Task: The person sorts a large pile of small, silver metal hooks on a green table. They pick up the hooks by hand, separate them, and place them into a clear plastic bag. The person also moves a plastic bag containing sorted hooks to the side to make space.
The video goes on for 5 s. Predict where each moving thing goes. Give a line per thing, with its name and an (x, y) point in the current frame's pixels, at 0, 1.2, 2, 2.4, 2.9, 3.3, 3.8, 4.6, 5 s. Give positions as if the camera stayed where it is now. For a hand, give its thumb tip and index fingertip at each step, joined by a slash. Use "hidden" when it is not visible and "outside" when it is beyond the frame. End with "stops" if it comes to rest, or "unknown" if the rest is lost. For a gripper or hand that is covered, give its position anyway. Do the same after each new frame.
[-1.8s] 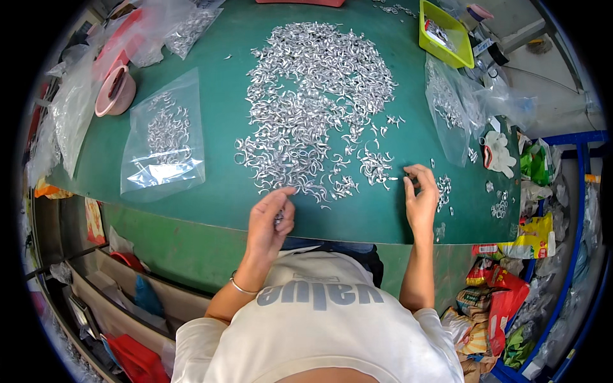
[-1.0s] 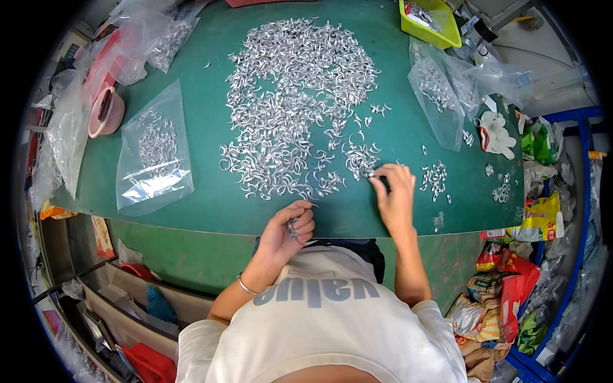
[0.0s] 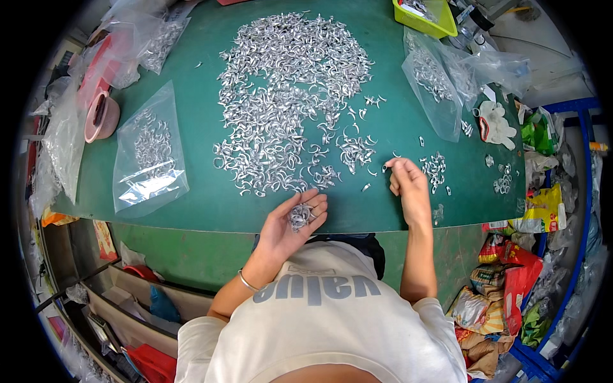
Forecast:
handful of silver metal hooks: (300, 216) hidden (345, 186) (345, 188) (342, 193) (342, 193) (342, 192) (265, 212) (139, 180)
left hand: (296, 195)/(313, 189) (372, 173)/(372, 169) (345, 163)/(370, 161) (342, 163)/(369, 163) (328, 158)/(370, 159) unknown
right hand: (392, 164)/(385, 166) (374, 138)/(379, 134) (387, 175)/(395, 169) (384, 181)/(387, 178) (360, 198)/(358, 188) (368, 190)/(368, 178) (365, 191)/(368, 184) (392, 169)/(387, 161) (394, 158)/(385, 150)

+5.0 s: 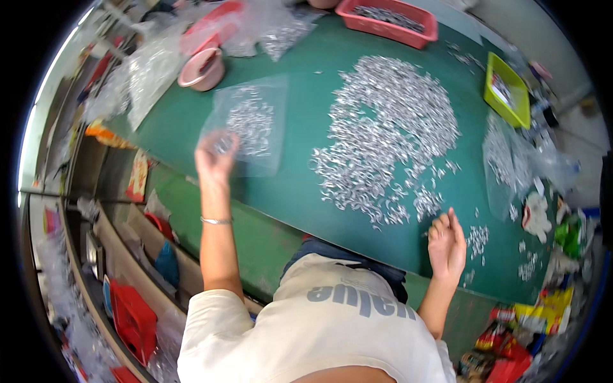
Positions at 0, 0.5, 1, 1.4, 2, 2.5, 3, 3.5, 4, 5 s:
handful of silver metal hooks: hidden hidden hidden hidden hidden hidden hidden (405, 225) (404, 231) (396, 238)
left hand: (211, 137)/(214, 128) (330, 200)/(333, 194) (402, 227)/(413, 229) (407, 232)/(413, 227) (419, 205)/(426, 207) (435, 206)/(436, 206) (417, 244)/(419, 230) (413, 203)/(407, 222) (415, 219)/(422, 224) (411, 230)/(420, 229)
right hand: (455, 217)/(450, 209) (447, 209)/(450, 205) (435, 226)/(431, 226) (444, 210)/(445, 208) (458, 238)/(462, 232) (449, 226)/(453, 220) (445, 232)/(447, 228) (432, 202)/(434, 198) (436, 205)/(438, 202) (442, 208)/(441, 205)

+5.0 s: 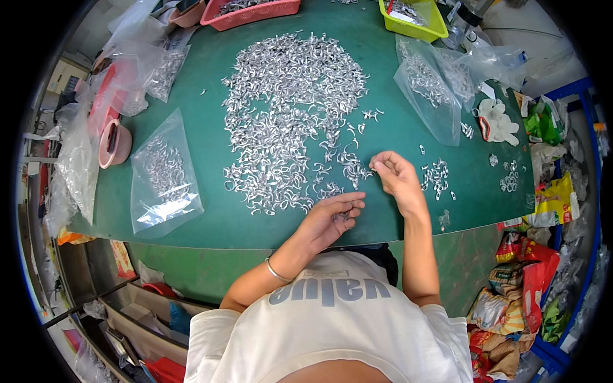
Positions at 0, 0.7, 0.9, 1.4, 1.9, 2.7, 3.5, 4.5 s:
handful of silver metal hooks: (340, 217) (340, 221) (339, 221) (335, 220) (335, 220) (334, 223) hidden (311, 197)
left hand: (351, 203)/(363, 196) (349, 203)/(361, 199) (348, 205)/(361, 199) (344, 205)/(357, 199) (343, 206)/(356, 198) (341, 207)/(354, 201) (346, 174)/(347, 168) (322, 196)/(326, 188)
right hand: (377, 165)/(376, 162) (362, 166)/(367, 165) (362, 167)/(367, 165) (389, 156)/(379, 153) (383, 163)/(369, 152) (373, 162)/(373, 161) (385, 168)/(384, 167) (362, 160)/(368, 156)

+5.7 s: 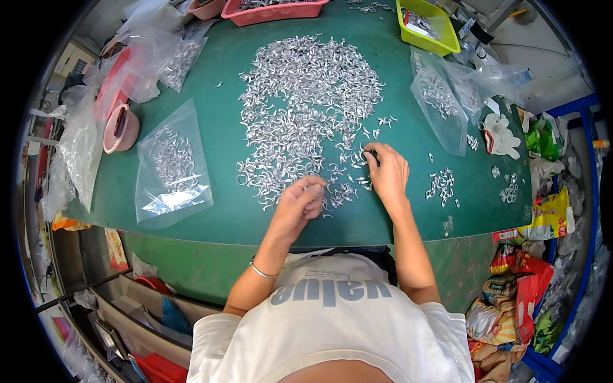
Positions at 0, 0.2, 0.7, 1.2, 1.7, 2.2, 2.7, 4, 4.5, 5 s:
handful of silver metal hooks: (314, 199) (312, 200) (313, 205) (315, 208) (315, 209) stops
small bunch of silver hooks: hidden (365, 156) (386, 166) (374, 169) (375, 174) (377, 179) hidden hidden hidden hidden
right hand: (368, 155)/(368, 149) (367, 156)/(365, 152) (388, 155)/(380, 148) (362, 170)/(366, 167) (372, 171)/(373, 172) (384, 158)/(372, 156) (364, 169)/(361, 165) (345, 162)/(346, 155) stops

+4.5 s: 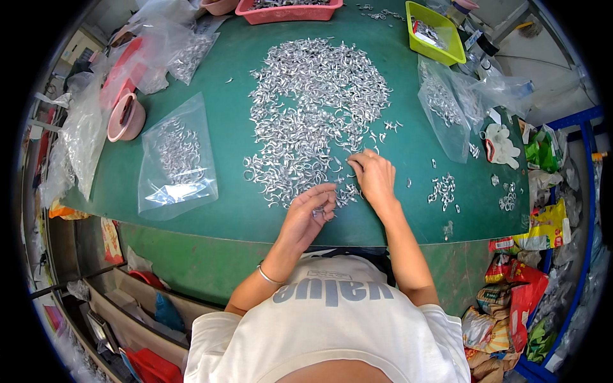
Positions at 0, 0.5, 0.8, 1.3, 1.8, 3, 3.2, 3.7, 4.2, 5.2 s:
handful of silver metal hooks: (318, 212) (318, 212) (317, 212) (313, 213) (311, 212) (315, 217) (317, 216) (315, 216) (322, 218) (344, 178)
small bunch of silver hooks: hidden (362, 161) (368, 160) (387, 167) (403, 172) hidden hidden hidden hidden hidden
left hand: (326, 195)/(334, 187) (326, 196)/(335, 187) (325, 197)/(334, 189) (320, 196)/(328, 189) (320, 197)/(326, 188) (324, 200)/(330, 193) (326, 198)/(333, 193) (323, 198)/(332, 194) (333, 201)/(340, 198) (351, 158)/(362, 168)
right hand: (351, 164)/(353, 158) (352, 160)/(353, 155) (374, 144)/(364, 141) (343, 159)/(341, 158) (408, 155)/(397, 149) (382, 173)/(387, 167) (378, 172)/(382, 166) (403, 157)/(396, 157) (386, 167)/(386, 160) (385, 176)/(388, 171)

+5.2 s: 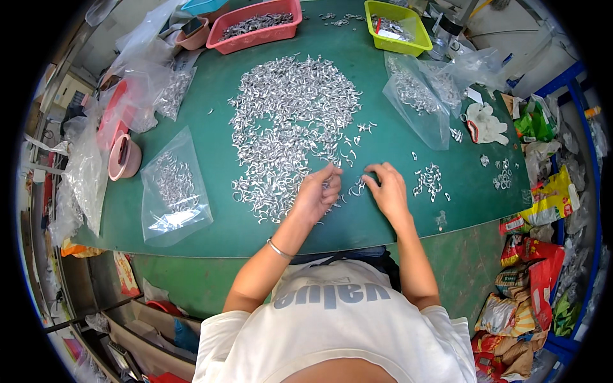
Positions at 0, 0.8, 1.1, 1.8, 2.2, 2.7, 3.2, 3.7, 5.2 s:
handful of silver metal hooks: (326, 186) (328, 184) (329, 183) (326, 195) (326, 198) (332, 187) (339, 175) (358, 172) hidden
left hand: (330, 166)/(341, 173) (358, 176)/(357, 179) (331, 158)/(336, 174) (327, 171)/(328, 187) (328, 174)/(332, 187) (372, 189)/(369, 177) (346, 159)/(348, 157) (373, 179)/(368, 173) (357, 177)/(352, 173)
right hand: (368, 178)/(370, 172) (401, 165)/(394, 167) (377, 180)/(376, 175) (382, 174)/(385, 171) (387, 181)/(392, 172) (387, 185)/(388, 181) (382, 183)/(382, 179) (381, 185)/(382, 180) (371, 187)/(372, 183)

